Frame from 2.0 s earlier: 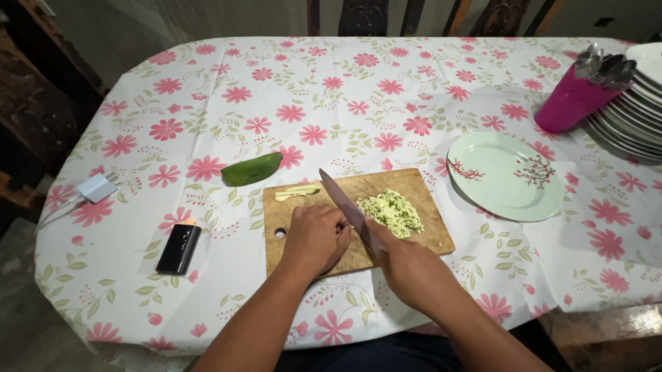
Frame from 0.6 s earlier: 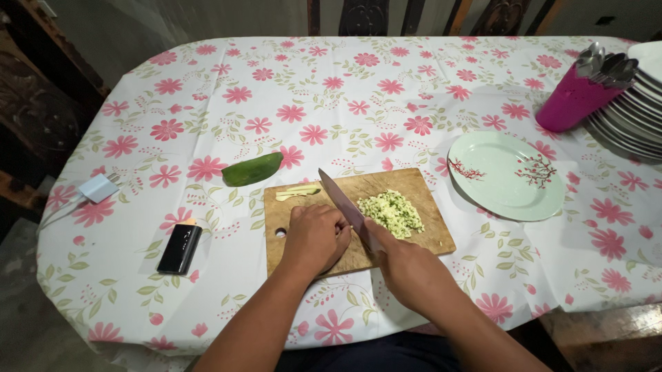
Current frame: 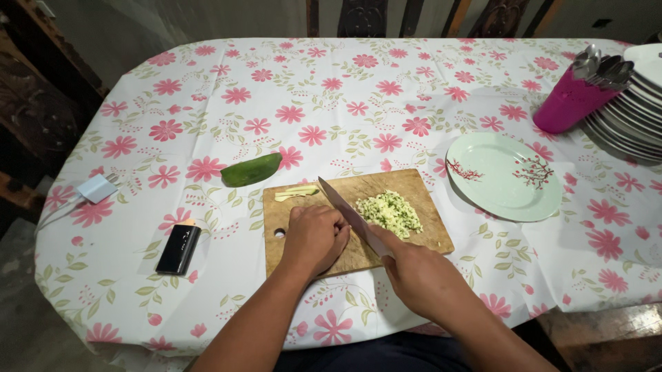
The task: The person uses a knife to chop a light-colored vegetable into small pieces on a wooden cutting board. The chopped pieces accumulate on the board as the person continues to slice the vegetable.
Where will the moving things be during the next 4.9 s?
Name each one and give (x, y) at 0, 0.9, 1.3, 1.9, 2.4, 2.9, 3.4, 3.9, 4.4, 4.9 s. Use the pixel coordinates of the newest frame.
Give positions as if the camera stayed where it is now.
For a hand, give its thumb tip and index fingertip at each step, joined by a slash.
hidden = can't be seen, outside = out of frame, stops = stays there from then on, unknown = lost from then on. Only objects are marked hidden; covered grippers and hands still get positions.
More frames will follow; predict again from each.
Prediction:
thin pale vegetable strip: (292, 193) (292, 193) (292, 193) (292, 193) (292, 193) (292, 193) (292, 193) (290, 196) (289, 200) (312, 212)
left hand: (348, 228)/(342, 232) (347, 230)/(340, 234) (349, 230)/(342, 232) (348, 230)/(341, 233) (347, 231)/(341, 234) (349, 229)/(343, 231) (337, 221)/(336, 220) (290, 205)/(288, 197) (290, 199)/(273, 195) (283, 194)/(283, 185)

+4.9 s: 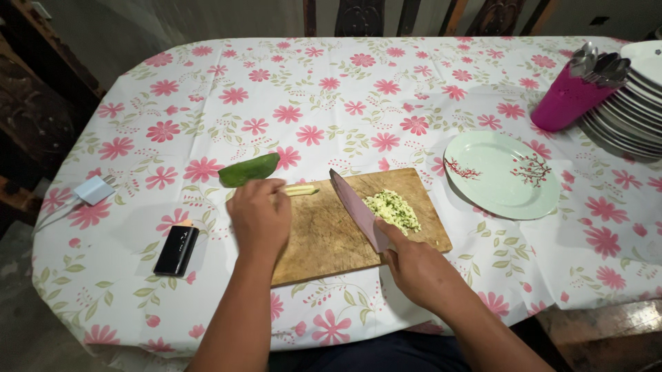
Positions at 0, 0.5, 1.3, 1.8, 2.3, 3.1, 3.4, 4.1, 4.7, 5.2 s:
kitchen knife: (362, 213) (362, 213) (352, 216) (365, 220) (360, 221) (365, 218) (362, 218) (348, 209) (359, 217) (351, 215)
thin pale vegetable strip: (310, 211) (335, 225) stops
left hand: (281, 193)/(281, 184) (344, 226)/(340, 224) stops

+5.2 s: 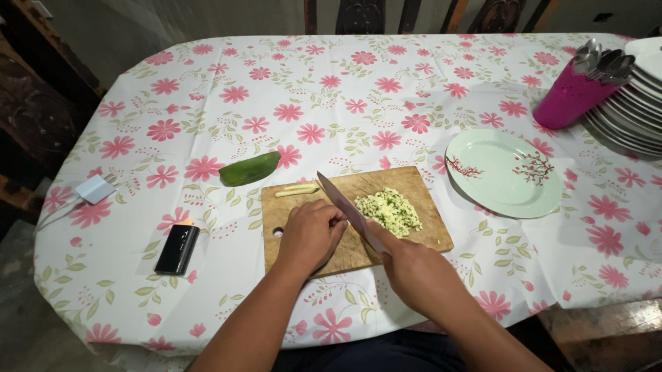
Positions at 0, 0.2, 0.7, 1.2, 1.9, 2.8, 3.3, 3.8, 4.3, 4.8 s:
right hand: (384, 259)/(373, 218) (376, 250)/(369, 217) (397, 263)/(383, 222) (388, 264)/(376, 220) (389, 261)/(376, 221) (375, 250)/(367, 215) (391, 260)/(377, 221) (386, 261)/(374, 219) (375, 251)/(369, 218) (393, 263)/(379, 224)

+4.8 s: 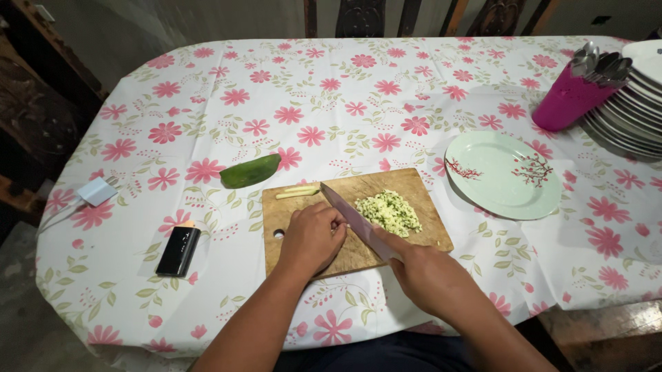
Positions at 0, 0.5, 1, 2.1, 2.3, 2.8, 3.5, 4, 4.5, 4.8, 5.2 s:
kitchen knife: (360, 223) (347, 208) (364, 221) (346, 208) (350, 212) (359, 215) (355, 212) (346, 208) (358, 216) (359, 214) (354, 217)
right hand: (393, 263)/(379, 224) (376, 247)/(369, 215) (396, 262)/(384, 223) (373, 249)/(368, 214) (377, 250)/(371, 217) (388, 258)/(376, 217) (383, 258)/(375, 218) (372, 250)/(367, 218) (388, 261)/(379, 221) (389, 257)/(377, 219) (384, 259)/(373, 220)

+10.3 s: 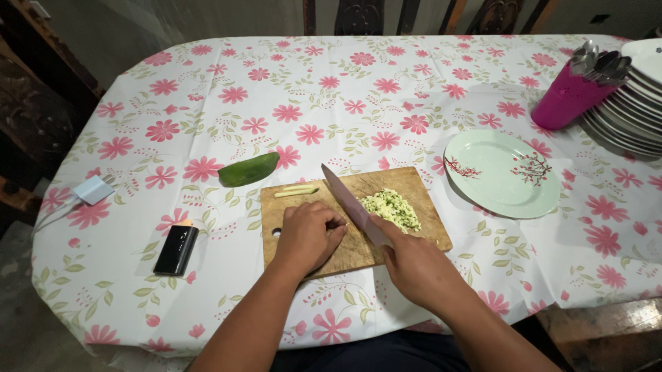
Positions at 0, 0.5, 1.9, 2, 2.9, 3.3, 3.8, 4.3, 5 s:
right hand: (383, 250)/(373, 212) (377, 253)/(367, 216) (374, 250)/(368, 218) (370, 246)/(364, 214) (380, 254)/(371, 221) (370, 244)/(365, 212) (385, 253)/(377, 218) (372, 250)/(366, 216) (382, 261)/(373, 221)

